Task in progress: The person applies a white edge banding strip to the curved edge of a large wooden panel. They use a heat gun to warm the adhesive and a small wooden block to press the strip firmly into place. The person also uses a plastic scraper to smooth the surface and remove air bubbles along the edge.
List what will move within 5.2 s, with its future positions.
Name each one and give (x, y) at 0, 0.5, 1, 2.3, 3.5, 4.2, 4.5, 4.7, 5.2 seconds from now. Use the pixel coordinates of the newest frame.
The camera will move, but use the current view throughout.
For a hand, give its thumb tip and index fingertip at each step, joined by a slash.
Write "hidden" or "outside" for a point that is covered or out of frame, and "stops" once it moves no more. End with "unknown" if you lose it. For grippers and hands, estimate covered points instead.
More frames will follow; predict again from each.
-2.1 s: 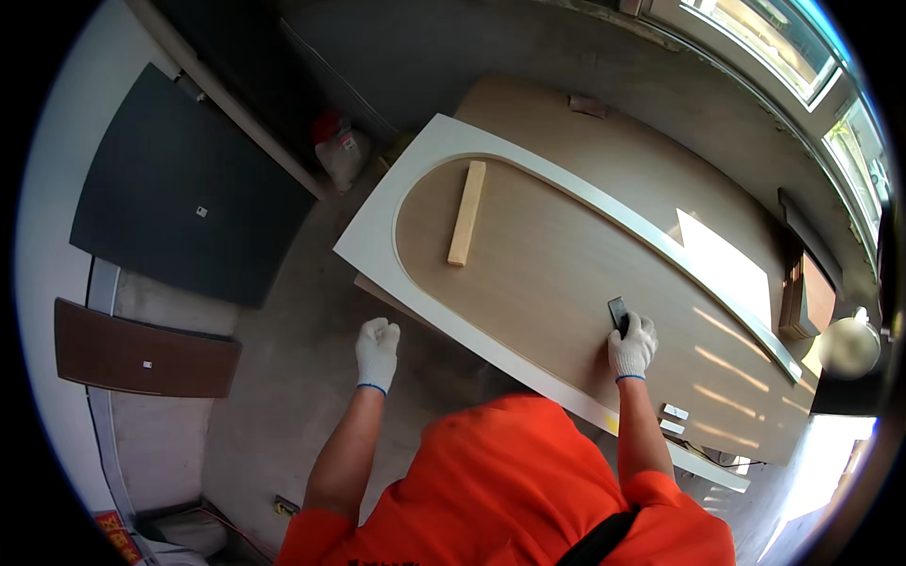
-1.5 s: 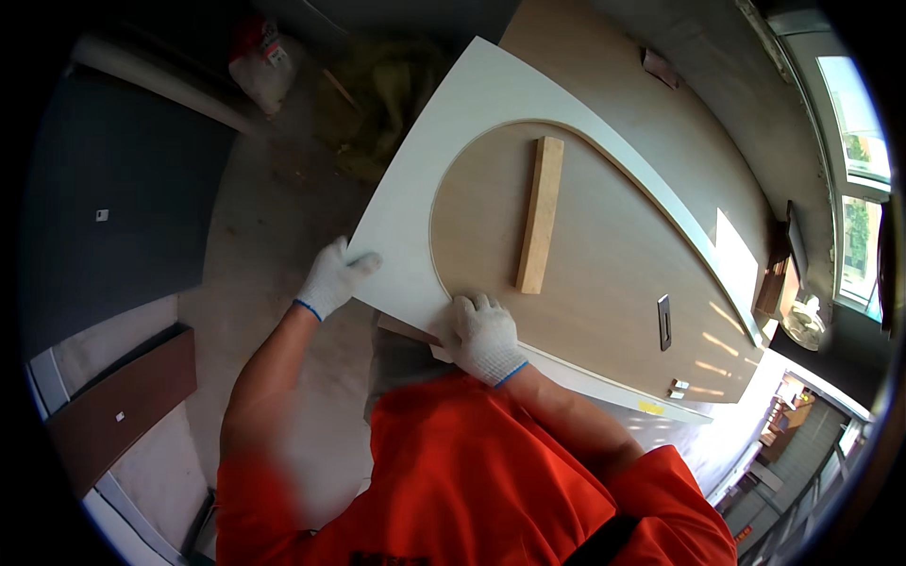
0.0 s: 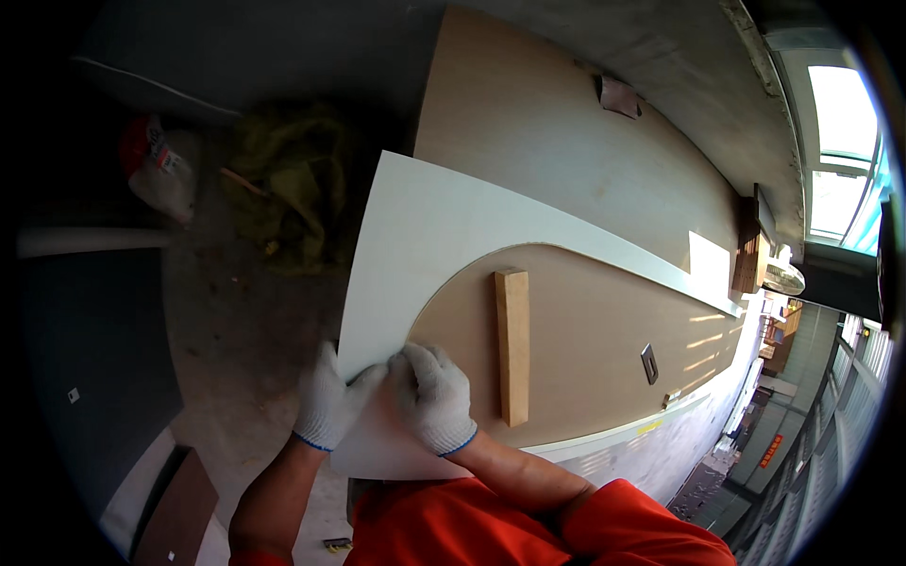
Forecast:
white arched panel frame: (385, 283) (387, 277) (361, 379) (665, 420) (689, 416) (689, 416) (694, 416) (699, 416) (701, 419)
long wooden block: (512, 347) (512, 347) (509, 325) (695, 434) (742, 334) stops
blue heat gun: hidden hidden hidden (744, 404) (723, 337) (757, 351) (751, 353) (743, 351) (732, 359)
left hand: (382, 367)/(348, 354) (381, 376)/(352, 357) (355, 342)/(338, 322) (636, 434)/(647, 421) (651, 449)/(645, 449) (672, 411)/(666, 408) (690, 394)/(682, 390) (690, 394)/(687, 391) (689, 392)/(690, 396)
right hand: (405, 364)/(403, 347) (422, 325)/(421, 320) (493, 372)/(543, 344) (682, 442)/(683, 434) (705, 339)/(701, 345) (753, 365)/(755, 357) (753, 356)/(754, 347) (746, 348)/(748, 337) (731, 347)/(735, 337)

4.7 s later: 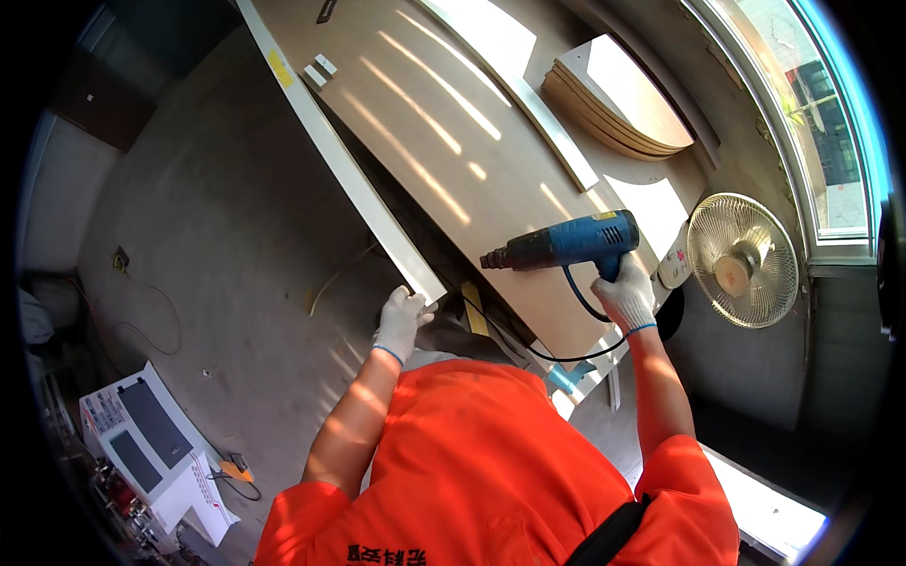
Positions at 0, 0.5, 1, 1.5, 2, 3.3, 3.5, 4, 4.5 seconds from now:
white arched panel frame: (326, 141) (317, 135) (308, 120) (286, 81) (312, 120) (312, 120) (312, 120) (325, 127) (331, 138)
slotted metal scraper blade: (327, 10) (327, 10) (327, 10) (327, 10) (334, 9) (379, 246) (440, 203) (495, 185) (495, 185)
blue heat gun: (569, 242) (510, 195) (424, 94) (519, 200) (541, 250) (549, 209) (595, 263) (624, 298) (628, 297)
left hand: (417, 295)/(419, 292) (419, 291)/(417, 300) (413, 282)/(409, 293) (333, 87)/(326, 85) (333, 20)/(319, 23) (398, 275)/(401, 287) (449, 233)/(446, 250) (430, 253)/(421, 248) (415, 302)/(412, 299)
right hand: (598, 279)/(612, 265) (539, 218)/(558, 210) (463, 121)/(479, 113) (547, 224)/(561, 212) (561, 269)/(576, 257) (566, 240)/(573, 249) (592, 303)/(595, 306) (596, 332)/(596, 344) (460, 298)/(455, 285)

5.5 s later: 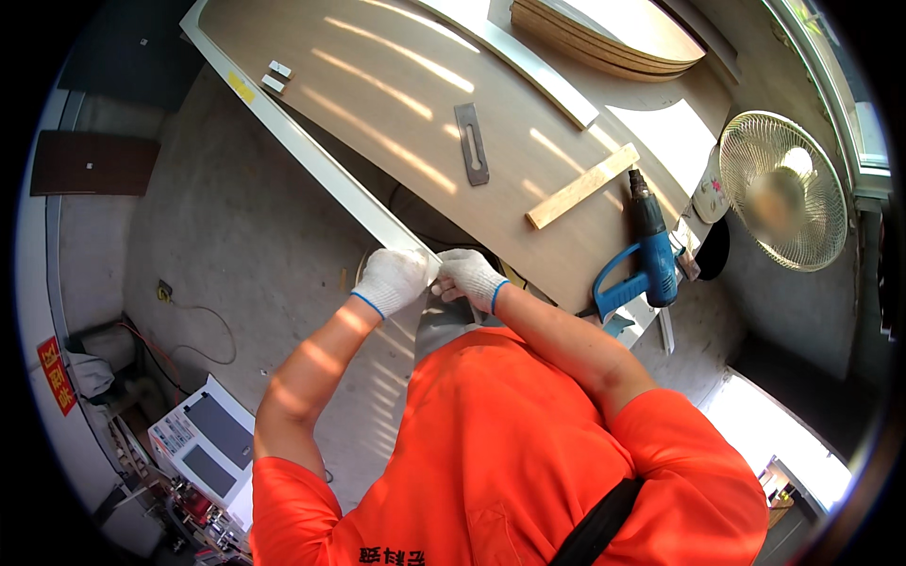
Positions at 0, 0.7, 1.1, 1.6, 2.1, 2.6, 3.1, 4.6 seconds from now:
left hand: (417, 268)/(412, 267) (413, 280)/(411, 280) (419, 277)/(415, 275) (414, 271)/(414, 269) (416, 287)/(414, 283) (420, 277)/(416, 274) (417, 274)/(413, 273) (408, 236)/(400, 238)
right hand: (439, 273)/(433, 270) (434, 274)/(428, 269) (429, 273)/(427, 274) (435, 272)/(429, 272) (430, 271)/(427, 271) (432, 269)/(429, 269) (434, 271)/(431, 268) (387, 229)/(401, 232)

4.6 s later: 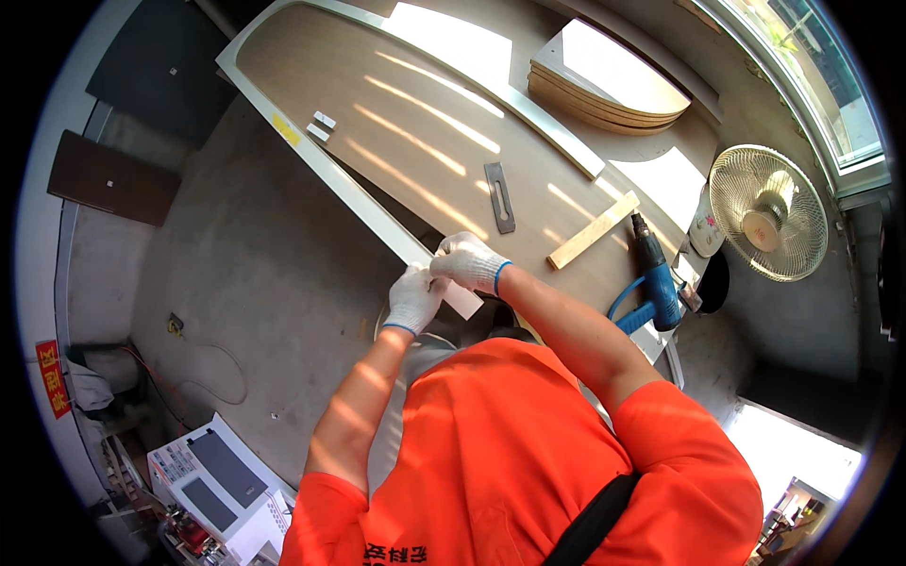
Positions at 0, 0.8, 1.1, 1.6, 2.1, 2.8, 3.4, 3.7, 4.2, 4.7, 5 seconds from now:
white arched panel frame: (323, 167) (268, 111) (254, 105) (258, 104) (258, 104) (264, 104) (252, 86) (252, 87) (258, 96) stops
clear protective film strip: (439, 269) (270, 155) (254, 110) (294, 164) (250, 127) (303, 177) (327, 201) (314, 201) (313, 208) stops
left hand: (446, 279)/(437, 281) (258, 124)/(262, 140) (250, 95)/(251, 106) (297, 177)/(311, 172) (293, 163)/(298, 160) (310, 160)/(312, 159) (311, 163)/(304, 161) (311, 173)/(309, 172) (292, 148)/(295, 143) (307, 158)/(308, 157) (306, 159)/(305, 157)
right hand: (432, 270)/(443, 273) (452, 294)/(470, 273) (336, 206)/(357, 175) (283, 144)/(283, 148) (258, 131)/(255, 130) (322, 175)/(324, 178) (363, 192)/(382, 171) (317, 146)/(327, 159) (310, 155)/(308, 156) stops

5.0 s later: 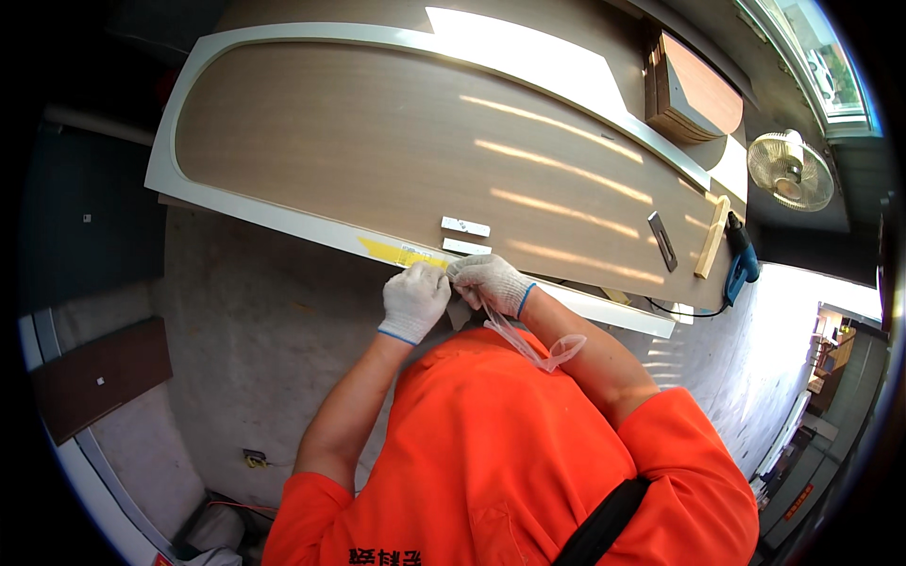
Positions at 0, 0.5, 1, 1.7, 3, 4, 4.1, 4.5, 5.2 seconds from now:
white arched panel frame: (343, 238) (344, 237) (343, 237) (344, 238) (342, 237) (342, 236) (343, 237) (338, 236) (316, 226)
clear protective film strip: (531, 347) (531, 345) (531, 344) (531, 343) (529, 342) (529, 342) (530, 343) (529, 335) (510, 293)
yellow tape label: (402, 255) (402, 255) (402, 255) (402, 255) (403, 252) (393, 251) (390, 252) (367, 259) (283, 280)
left hand: (444, 280)/(439, 278) (444, 277)/(439, 277) (440, 278)/(437, 276) (437, 274)/(433, 275) (429, 269)/(429, 272) (393, 260)/(395, 262) (388, 260)/(389, 260) (345, 271)/(349, 269) (283, 290)/(287, 287)
right hand: (456, 280)/(455, 285) (456, 278)/(462, 286) (457, 276)/(460, 285) (453, 276)/(447, 279) (460, 279)/(447, 282) (459, 274)/(457, 284) (459, 275)/(470, 286) (448, 271)/(454, 282) (425, 265)/(421, 268)

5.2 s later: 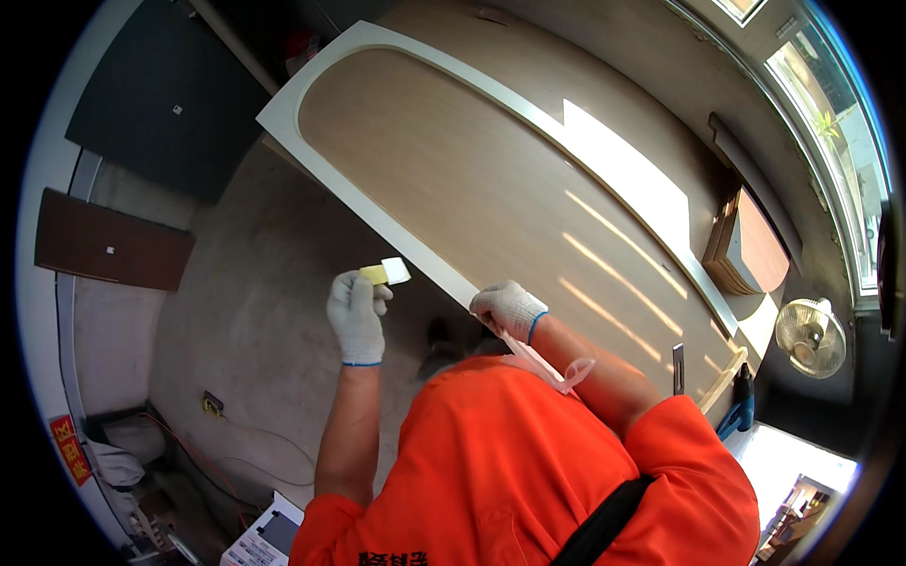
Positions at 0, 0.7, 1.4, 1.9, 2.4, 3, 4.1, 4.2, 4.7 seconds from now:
white arched panel frame: (403, 241) (394, 243) (394, 243) (343, 159) (331, 162) (326, 160) (284, 124) (284, 124) (317, 156)
clear protective film strip: (542, 366) (372, 178) outside outside (283, 16) (321, 72) (348, 53) (344, 56) (338, 61)
yellow tape label: (384, 272) (366, 328) (304, 221) (361, 172) (323, 146) (315, 141) (258, 118) (254, 105) (278, 115)
left hand: (363, 279)/(367, 278) (360, 340)/(360, 339) (297, 212)/(307, 206) (352, 162)/(362, 160) (323, 141)/(329, 139) (316, 136)/(321, 133) (251, 120)/(261, 110) (248, 108)/(255, 99) (295, 127)/(295, 123)
right hand: (484, 316)/(479, 317) (294, 89)/(291, 101) outside unknown

